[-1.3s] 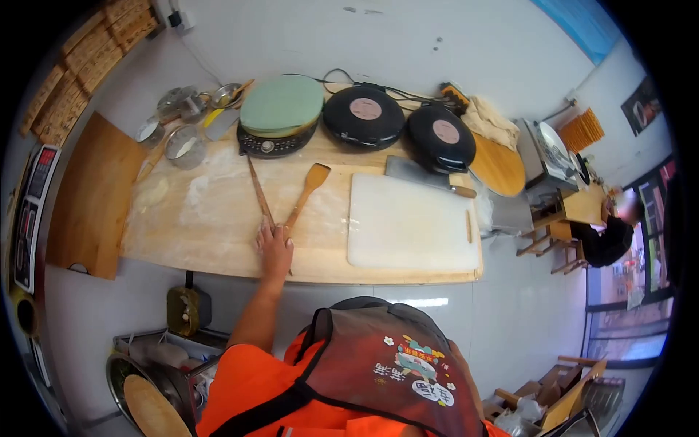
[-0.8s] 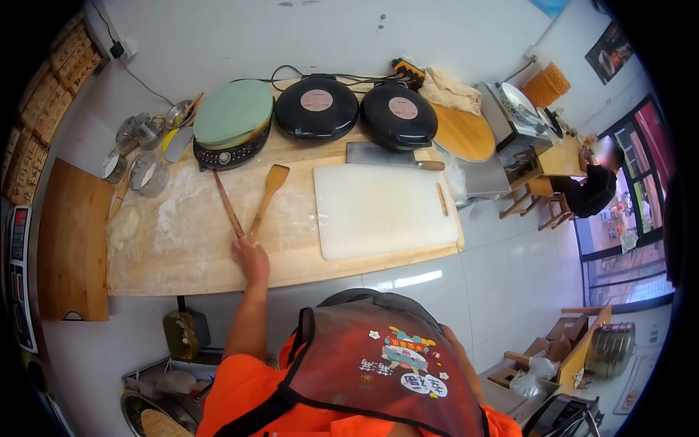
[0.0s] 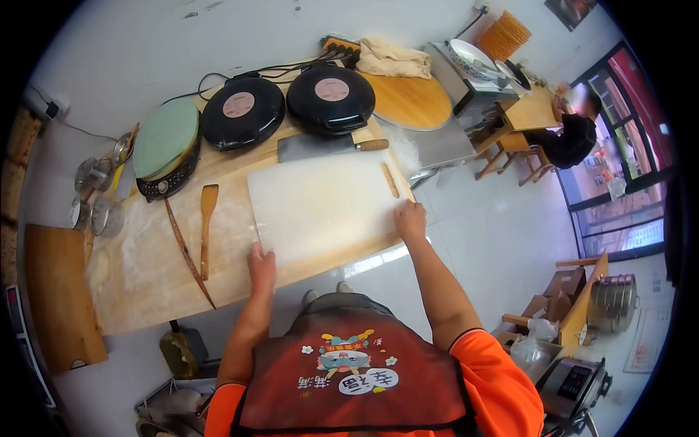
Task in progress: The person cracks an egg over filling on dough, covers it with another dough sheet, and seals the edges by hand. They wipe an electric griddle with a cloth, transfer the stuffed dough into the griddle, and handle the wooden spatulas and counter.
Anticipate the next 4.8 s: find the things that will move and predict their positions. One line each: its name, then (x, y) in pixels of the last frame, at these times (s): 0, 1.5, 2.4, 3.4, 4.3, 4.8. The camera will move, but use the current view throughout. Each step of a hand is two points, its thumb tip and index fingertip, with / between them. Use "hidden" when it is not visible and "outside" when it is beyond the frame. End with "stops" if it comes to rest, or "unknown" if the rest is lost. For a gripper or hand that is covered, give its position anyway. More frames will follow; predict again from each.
dark wooden spatula: (206, 227) (194, 223) (136, 287) (275, 237) stops
long thin wooden turning stick: (187, 256) (182, 233) (131, 291) (112, 288) stops
cleaver with wooden handle: (325, 146) (340, 207) (322, 205) (332, 204) stops
left hand: (271, 251)/(266, 245) (204, 258)/(195, 255) (154, 326)/(145, 319) (114, 311)/(108, 304) (90, 250)/(87, 249) (107, 254)/(108, 251)
right hand: (395, 211)/(408, 200) (377, 248)/(376, 237) (332, 233)/(333, 219) (266, 249)/(272, 257) (273, 257)/(289, 257) (173, 277)/(168, 250)

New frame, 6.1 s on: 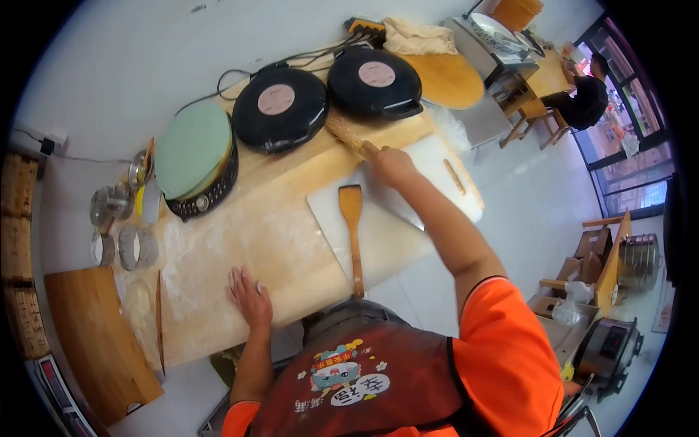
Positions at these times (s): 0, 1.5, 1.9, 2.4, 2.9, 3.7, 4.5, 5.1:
straw hand brush: (352, 139) (294, 172) (264, 173) (346, 170) (369, 167) (295, 192) (296, 213) (305, 247)
right hand: (375, 161)/(368, 142) (337, 195)/(323, 170) (291, 184)/(275, 169) (371, 205)/(369, 182) (391, 179)/(393, 172) (324, 223)/(318, 203) (324, 257)/(324, 233) (336, 287)/(332, 267)

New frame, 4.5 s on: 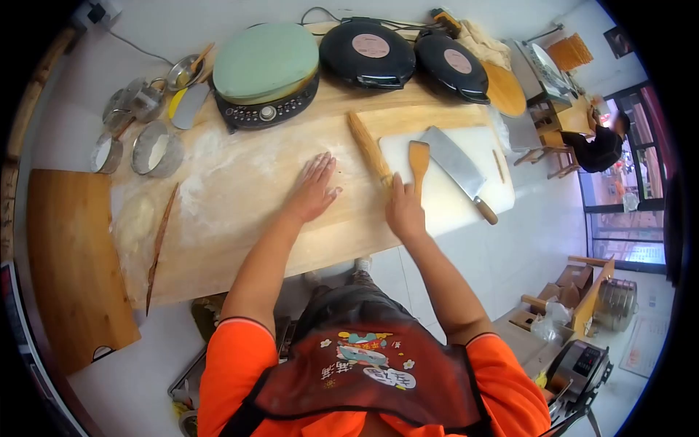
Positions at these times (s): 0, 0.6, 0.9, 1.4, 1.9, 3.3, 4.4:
straw hand brush: (371, 151) (377, 182) (314, 221) (290, 264) (263, 280) (373, 175) (343, 142)
left hand: (337, 190)/(331, 158) (294, 278)/(315, 277) (295, 273)/(318, 269) (280, 275)/(301, 270) (245, 286)/(253, 278) (268, 268)/(268, 241) (313, 229)/(308, 210)
right hand: (393, 198)/(398, 176) (400, 230)/(403, 209) (357, 267)/(356, 242) (355, 275)/(332, 260) (314, 282)/(291, 273) (374, 227)/(373, 212) (415, 231)/(419, 234)

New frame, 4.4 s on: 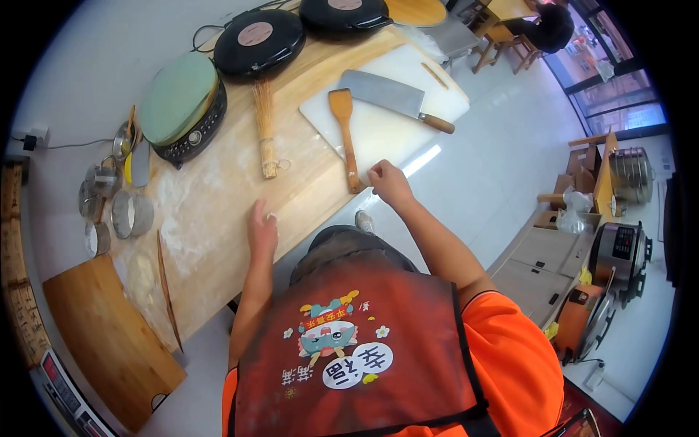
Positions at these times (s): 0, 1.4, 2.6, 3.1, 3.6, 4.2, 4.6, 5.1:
dark wooden spatula: (346, 138) (343, 149) (303, 115) stops
left hand: (272, 214)/(262, 200) (278, 239)/(265, 213) (277, 219)/(270, 205) (364, 194)/(359, 187) (360, 196)/(361, 194) (304, 212)/(299, 199) (310, 201)/(310, 196) (299, 254)/(296, 244)
right hand: (367, 174)/(375, 174) (341, 175)/(333, 179) (320, 168)/(316, 162) (310, 211)/(312, 213) (311, 203)/(311, 204) (266, 181)/(265, 177) (307, 251)/(283, 249) (303, 261)/(277, 263)

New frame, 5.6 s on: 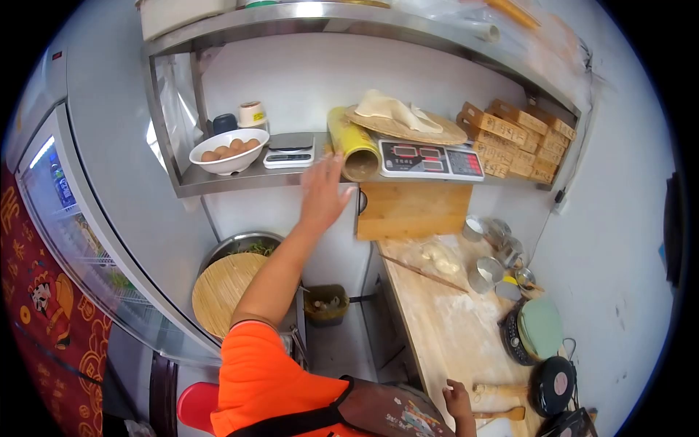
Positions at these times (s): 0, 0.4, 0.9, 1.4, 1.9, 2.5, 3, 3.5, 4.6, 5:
light bamboo spatula: hidden hidden hidden hidden hidden hidden (301, 104) (321, 96) outside outside
left hand: (348, 187)/(337, 154) (344, 161)/(338, 138) (331, 160)/(328, 142) (240, 174)/(240, 152) (281, 182)/(277, 159) (281, 180)/(277, 158) (284, 179)/(281, 158) (285, 191)/(282, 172) (474, 383)/(484, 376) (443, 380)/(458, 368)
right hand: (444, 390)/(449, 381) (429, 335)/(431, 324) (379, 247)/(375, 232) (301, 133)/(302, 130) (270, 137)/(272, 135) (283, 138)/(285, 135) (293, 114)/(294, 114) (319, 84)/(321, 86) outside outside

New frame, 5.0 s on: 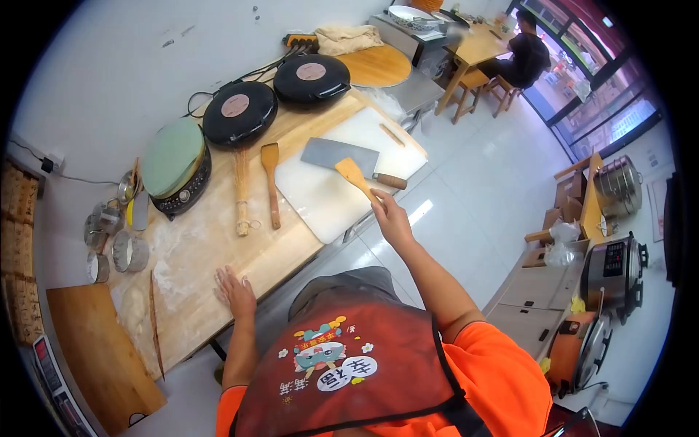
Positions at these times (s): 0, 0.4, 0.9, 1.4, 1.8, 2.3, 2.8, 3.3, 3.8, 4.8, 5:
light bamboo spatula: (360, 182) (358, 172) (372, 156) (310, 197) (301, 202) (295, 216) (315, 219) (379, 195) (368, 176) (392, 183) (417, 210)
left hand: (246, 279)/(227, 267) (244, 280)/(226, 267) (250, 270)/(245, 252) (283, 182)/(289, 191) (284, 206)/(286, 206) (275, 210)/(284, 217) (296, 221)/(309, 207) (323, 213)/(313, 198) (309, 243)/(298, 221) stops
right hand: (373, 205)/(375, 193) (373, 204)/(380, 205) (397, 195)/(386, 196) (353, 214)/(332, 220) (345, 232)/(324, 236) (336, 249)/(317, 254) (346, 254)/(350, 247) (392, 226)/(403, 226) (393, 185)/(386, 167) (412, 200)/(409, 195) (429, 228)/(427, 225)

